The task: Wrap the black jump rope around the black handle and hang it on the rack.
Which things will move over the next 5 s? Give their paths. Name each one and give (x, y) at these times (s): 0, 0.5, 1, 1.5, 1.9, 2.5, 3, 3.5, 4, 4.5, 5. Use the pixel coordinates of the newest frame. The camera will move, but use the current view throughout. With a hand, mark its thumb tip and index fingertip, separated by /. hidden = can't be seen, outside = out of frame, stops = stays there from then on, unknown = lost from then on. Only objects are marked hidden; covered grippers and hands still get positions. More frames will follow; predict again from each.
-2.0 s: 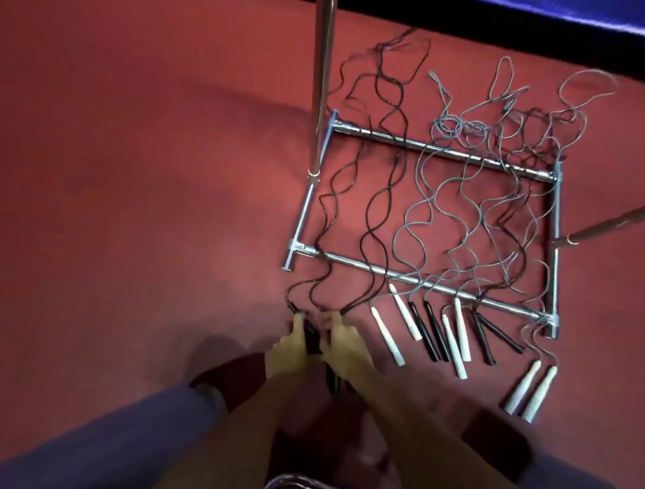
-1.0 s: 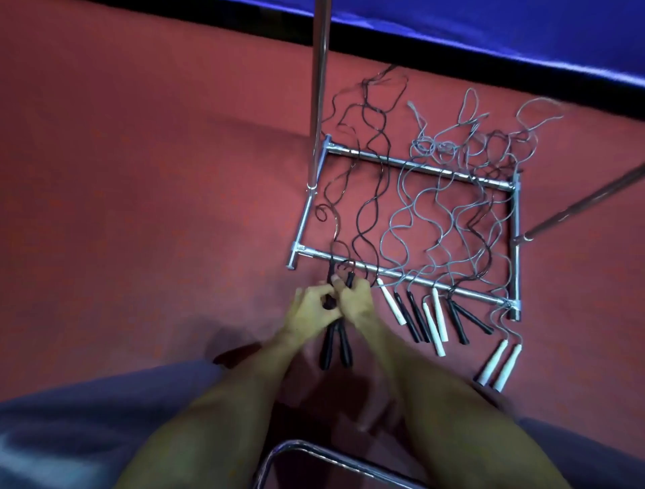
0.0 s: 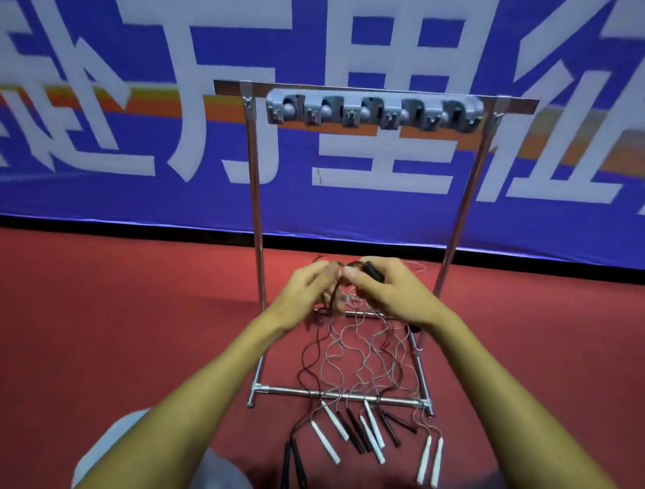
black jump rope with black handles: (371, 274) (431, 291) (401, 314) (381, 315) (366, 334) (383, 319) (452, 299) (398, 320) (362, 306) (447, 304) (356, 310)
left hand: (347, 270)/(343, 286) (313, 306)/(291, 318) (330, 312)/(317, 314) (316, 326)/(298, 329) (341, 347)/(322, 356) (359, 323)/(341, 330) (299, 276)/(298, 286) (353, 312)/(349, 319) (351, 311)/(344, 301) (302, 283)/(299, 299) (344, 310)/(339, 315)
right hand: (345, 269)/(357, 288) (418, 268)/(414, 288) (382, 315)/(386, 277) (352, 333)/(367, 282) (337, 359)/(333, 311) (364, 316)/(362, 311) (429, 292)/(429, 287) (373, 324)/(367, 301) (359, 310)/(352, 316) (428, 300)/(426, 296) (344, 322)/(350, 331)

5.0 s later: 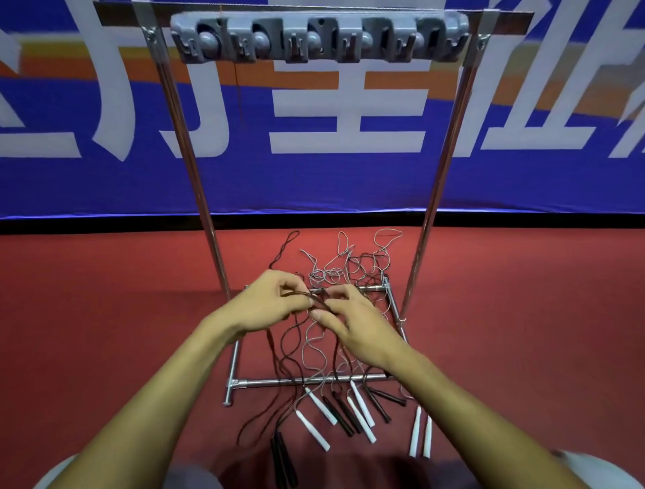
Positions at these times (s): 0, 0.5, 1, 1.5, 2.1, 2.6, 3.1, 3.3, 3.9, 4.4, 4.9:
black jump rope with black handles: (328, 300) (442, 268) (414, 268) (333, 306) (329, 315) (344, 301) (322, 259) (323, 257) (273, 227) (307, 242) (311, 281)
left hand: (312, 302)/(307, 309) (267, 303)/(248, 320) (227, 257)/(228, 268) (308, 293)/(306, 285) (324, 305)/(316, 307) (329, 288)/(331, 283) (292, 261)/(295, 257) (298, 258)/(300, 254) (249, 238)/(250, 234) (282, 252)/(283, 243) (284, 277)/(290, 272)
right hand: (314, 317)/(323, 326) (437, 246)/(428, 262) (397, 271)/(405, 229) (315, 320)/(313, 267) (313, 332)/(350, 240) (324, 321)/(334, 314) (325, 290)/(337, 263) (273, 330)/(280, 298) (301, 339)/(294, 330) (273, 361)/(272, 316) (326, 296)/(332, 289)

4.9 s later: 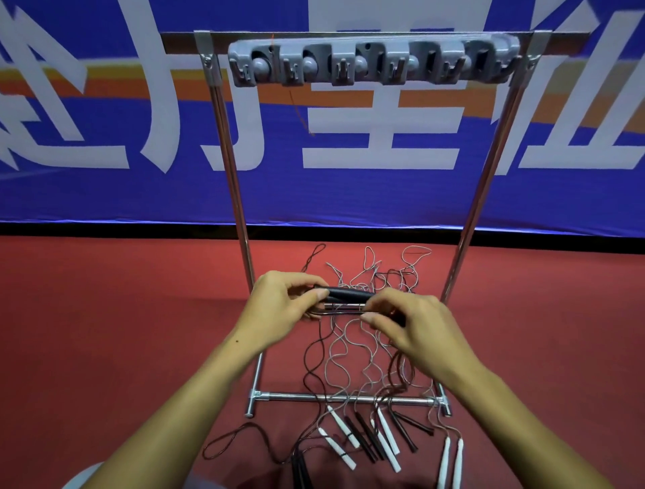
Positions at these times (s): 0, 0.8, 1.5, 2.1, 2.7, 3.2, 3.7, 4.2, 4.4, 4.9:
black jump rope with black handles: (348, 298) (384, 324) (375, 305) (381, 303) (365, 297) (366, 309) (385, 355) (380, 340) (379, 330) (376, 303)
left hand: (321, 293)/(326, 289) (343, 304)/(358, 301) (344, 296)/(348, 296) (354, 304)/(360, 286) (344, 293)/(349, 283) (347, 302)/(352, 290) (355, 327)/(367, 322) (341, 310)/(360, 304) (344, 305)/(363, 297) (340, 293)/(351, 281)
right hand: (364, 316)/(370, 309) (378, 309)/(372, 306) (371, 295)/(365, 324) (374, 293)/(364, 323) (345, 328)/(338, 347) (366, 320)/(373, 318) (369, 332)/(378, 328) (380, 327)/(372, 322) (374, 310)/(371, 312) (356, 302)/(345, 312)

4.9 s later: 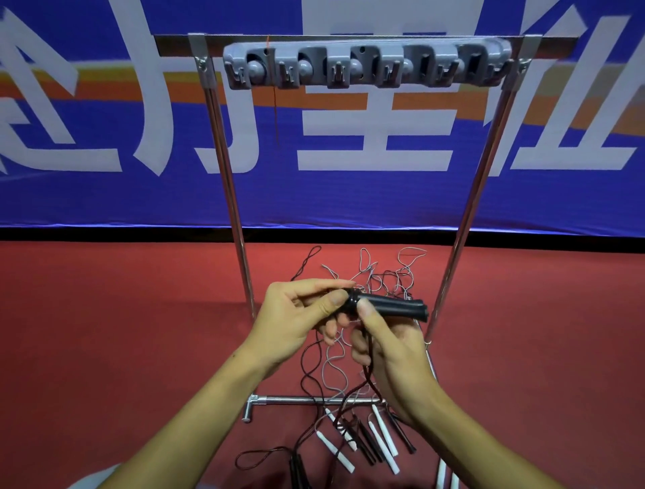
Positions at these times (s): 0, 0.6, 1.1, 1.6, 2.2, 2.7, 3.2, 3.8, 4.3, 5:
black jump rope with black handles: (375, 305) (378, 304) (348, 276) (357, 328) (377, 353) (374, 326) (366, 303) (357, 292) (355, 311) (371, 366)
left hand: (339, 296)/(349, 283) (354, 314)/(367, 291) (327, 288)/(333, 269) (343, 326)/(354, 320) (347, 342)/(364, 325) (339, 321)/(359, 301) (335, 303)/(348, 285) (333, 298)/(347, 282) (334, 313)/(347, 305) (341, 353)/(362, 339)
right hand: (355, 305)/(344, 315) (368, 299)/(356, 339) (344, 321)/(335, 324) (368, 322)/(371, 323) (373, 332)/(373, 336) (360, 320)/(357, 320) (366, 298)/(352, 332) (348, 325)/(356, 319) (375, 328)/(390, 324) (367, 348)/(373, 343)

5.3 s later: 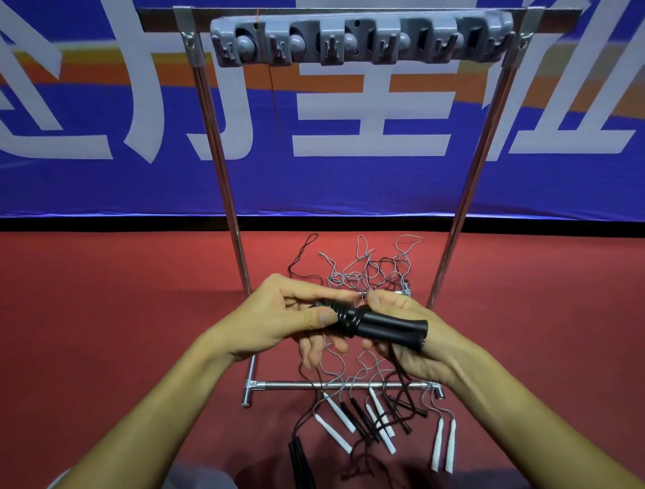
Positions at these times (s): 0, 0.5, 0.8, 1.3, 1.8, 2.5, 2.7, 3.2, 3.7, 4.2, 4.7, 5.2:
black jump rope with black handles: (369, 323) (359, 282) (358, 281) (329, 261) (327, 280) (333, 301) (338, 326) (355, 341) (353, 303) (353, 281) (340, 277) (336, 284)
left hand: (333, 314)/(356, 293) (325, 280)/(338, 264) (332, 288)/(341, 263) (308, 267)/(319, 249) (315, 284)/(324, 265) (316, 298)/(331, 288) (325, 320)/(342, 310) (327, 330)/(346, 311) (318, 296)/(324, 286) (324, 284)/(324, 270) (325, 293)/(338, 258) (321, 293)/(334, 264)
right hand: (364, 300)/(367, 312) (349, 286)/(342, 294) (352, 281)/(346, 316) (325, 279)/(324, 295) (336, 305)/(348, 326) (342, 309)/(345, 302) (344, 325)/(349, 313) (356, 324)/(360, 327) (351, 302)/(348, 299) (345, 290)/(355, 317) (343, 296)/(347, 309) (361, 311)/(348, 314)

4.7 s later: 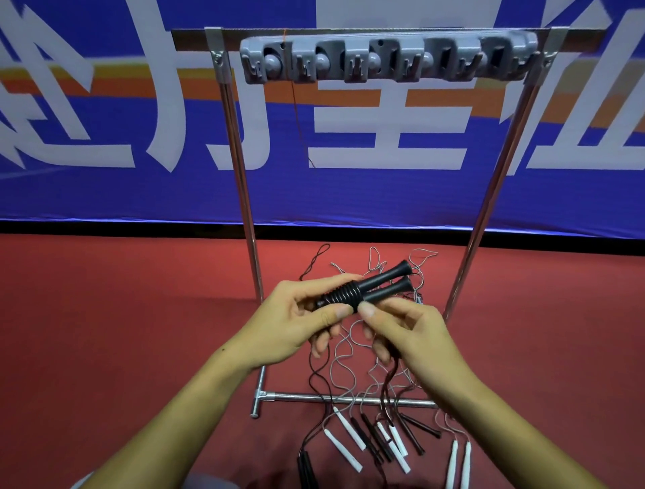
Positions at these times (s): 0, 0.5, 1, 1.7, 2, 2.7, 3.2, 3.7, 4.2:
black jump rope with black handles: (361, 291) (356, 299) (354, 310) (374, 378) (381, 369) (371, 297) (369, 302) (359, 299) (359, 296)
left hand: (345, 307)/(359, 273) (340, 307)/(354, 278) (340, 316)/(356, 289) (350, 373)/(376, 354) (350, 361)/(368, 349) (340, 301)/(354, 288) (354, 324)/(365, 275) (344, 309)/(361, 275) (342, 307)/(356, 270)
right hand: (364, 311)/(367, 325) (380, 327)/(367, 330) (370, 331)/(375, 322) (382, 374)/(387, 364) (386, 352)/(391, 346) (379, 310)/(370, 297) (378, 297)/(386, 334) (367, 322)/(373, 323) (374, 322)/(375, 334)

